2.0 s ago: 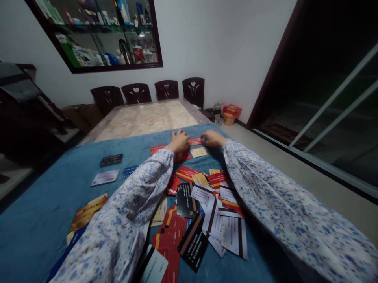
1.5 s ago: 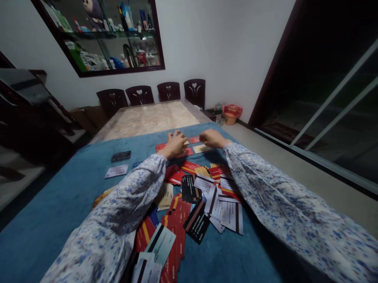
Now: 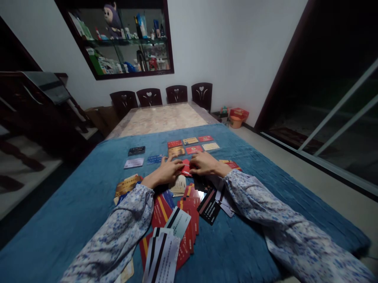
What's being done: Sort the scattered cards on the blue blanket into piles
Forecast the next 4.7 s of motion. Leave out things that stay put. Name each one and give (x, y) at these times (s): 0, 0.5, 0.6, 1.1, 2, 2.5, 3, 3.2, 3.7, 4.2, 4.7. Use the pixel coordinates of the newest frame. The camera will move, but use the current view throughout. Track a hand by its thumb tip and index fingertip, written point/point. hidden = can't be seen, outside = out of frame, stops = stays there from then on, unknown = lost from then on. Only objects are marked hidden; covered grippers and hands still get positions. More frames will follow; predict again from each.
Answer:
left hand: (179, 172)/(185, 170) (180, 172)/(180, 174) (179, 172)/(180, 175) (177, 172)/(178, 175) (172, 165)/(181, 163) (175, 165)/(182, 156) (173, 163)/(177, 161) (173, 164)/(177, 161) (176, 169)/(179, 159) stops
right hand: (190, 172)/(193, 170) (188, 177)/(191, 171) (187, 177)/(191, 171) (187, 175)/(191, 171) (191, 162)/(190, 164) (192, 160)/(187, 155) (192, 165)/(187, 157) (192, 166)/(187, 157) stops

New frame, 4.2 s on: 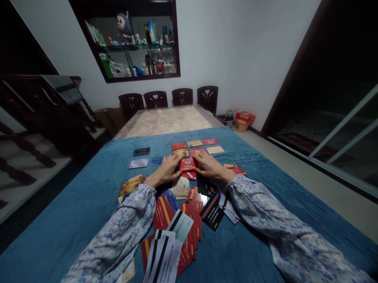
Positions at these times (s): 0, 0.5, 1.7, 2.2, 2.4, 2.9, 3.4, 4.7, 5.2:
red card with gold emblem: (187, 164) (188, 165) (200, 156) (208, 149) (210, 147) (212, 142) stops
left hand: (180, 171)/(184, 161) (181, 172)/(183, 164) (193, 163)/(194, 158) (200, 156)/(200, 153) (203, 153)/(202, 150) (205, 147)/(204, 145) (206, 145)/(205, 142) (205, 145)/(205, 144) (205, 144)/(206, 145)
right hand: (194, 168)/(192, 161) (196, 171)/(192, 160) (209, 161)/(206, 157) (217, 154)/(214, 151) (218, 152)/(215, 149) (219, 145)/(216, 143) stops

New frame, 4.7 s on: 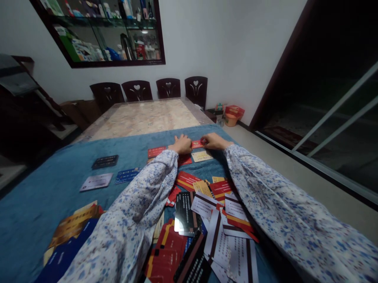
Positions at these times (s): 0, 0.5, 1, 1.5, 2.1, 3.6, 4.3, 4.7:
white card with magnetic stripe: hidden hidden hidden (270, 236) (270, 236) (272, 234) (252, 224) (248, 221)
left hand: (190, 149)/(191, 147) (190, 149)/(192, 149) (191, 152)/(196, 147) (197, 165)/(205, 160) (221, 189)/(230, 180) (239, 214)/(246, 210) (226, 214)/(229, 210) (226, 211)/(229, 207)
right hand: (204, 147)/(200, 142) (205, 145)/(201, 144) (206, 146)/(204, 144) (217, 154)/(211, 155) (233, 170)/(228, 172) (258, 236)/(258, 219) (255, 234)/(247, 216) (253, 230)/(244, 215)

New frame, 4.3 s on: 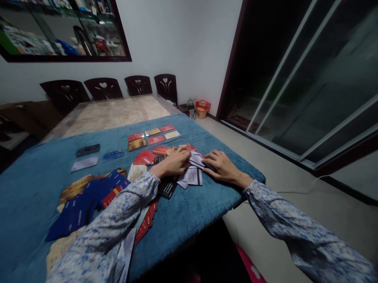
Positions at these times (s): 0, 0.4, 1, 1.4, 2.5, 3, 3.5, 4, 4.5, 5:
white card with magnetic stripe: (197, 160) (196, 159) (193, 157) (192, 154) (189, 150) (188, 149) (187, 149) (186, 149) (184, 151) (173, 153)
left hand: (188, 164)/(189, 163) (187, 163)/(190, 162) (182, 158)/(187, 160) (181, 156)/(185, 159) (178, 154)/(185, 146) (176, 155)/(183, 144) (176, 154)/(182, 143) (176, 155)/(181, 149) (175, 157)/(177, 151) (166, 161)/(168, 155)
right hand: (203, 169)/(200, 163) (201, 167)/(198, 163) (202, 157)/(201, 158) (201, 155)/(199, 155) (196, 150)/(192, 145) (195, 151)/(190, 144) (193, 154)/(189, 142) (192, 155)/(189, 143) (190, 156)/(186, 146) (180, 159)/(176, 151)

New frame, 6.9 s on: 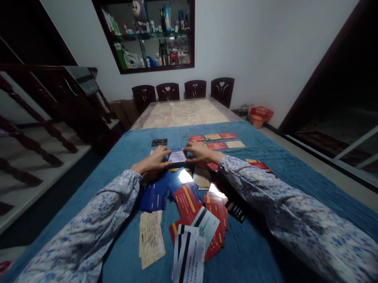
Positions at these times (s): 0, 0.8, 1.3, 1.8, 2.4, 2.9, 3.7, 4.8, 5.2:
white card with magnetic stripe: (177, 156) (161, 152) stops
left hand: (170, 164)/(173, 157) (154, 158)/(158, 153) (152, 158)/(156, 154) (150, 159)/(154, 157) (151, 159)/(156, 156) (150, 159)/(155, 158) (151, 159)/(155, 158) (165, 154)/(169, 153) (180, 157)/(182, 160)
right hand: (185, 163)/(185, 156) (168, 157)/(169, 153) (165, 157)/(167, 152) (165, 159)/(167, 154) (165, 158)/(165, 154) (165, 158)/(166, 155) (166, 157)/(166, 155) (175, 153)/(173, 151) (192, 155)/(190, 155)

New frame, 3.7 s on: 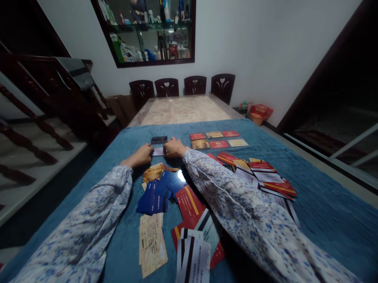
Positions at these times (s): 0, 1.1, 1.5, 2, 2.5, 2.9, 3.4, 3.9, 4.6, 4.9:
left hand: (150, 157)/(154, 156) (165, 152)/(169, 151) (181, 155)/(183, 159) (198, 161)/(201, 161) (198, 166)/(211, 161) (201, 165)/(201, 168) (201, 165)/(200, 168) (198, 164)/(197, 169) (194, 158)/(204, 156) (195, 157)/(205, 153)
right hand: (166, 155)/(165, 153) (176, 152)/(173, 149) (193, 153)/(192, 154) (214, 157)/(212, 157) (209, 167)/(214, 164) (209, 170)/(210, 166) (210, 168)/(209, 166) (210, 166)/(212, 168) (215, 157)/(210, 157) (217, 156)/(211, 152)

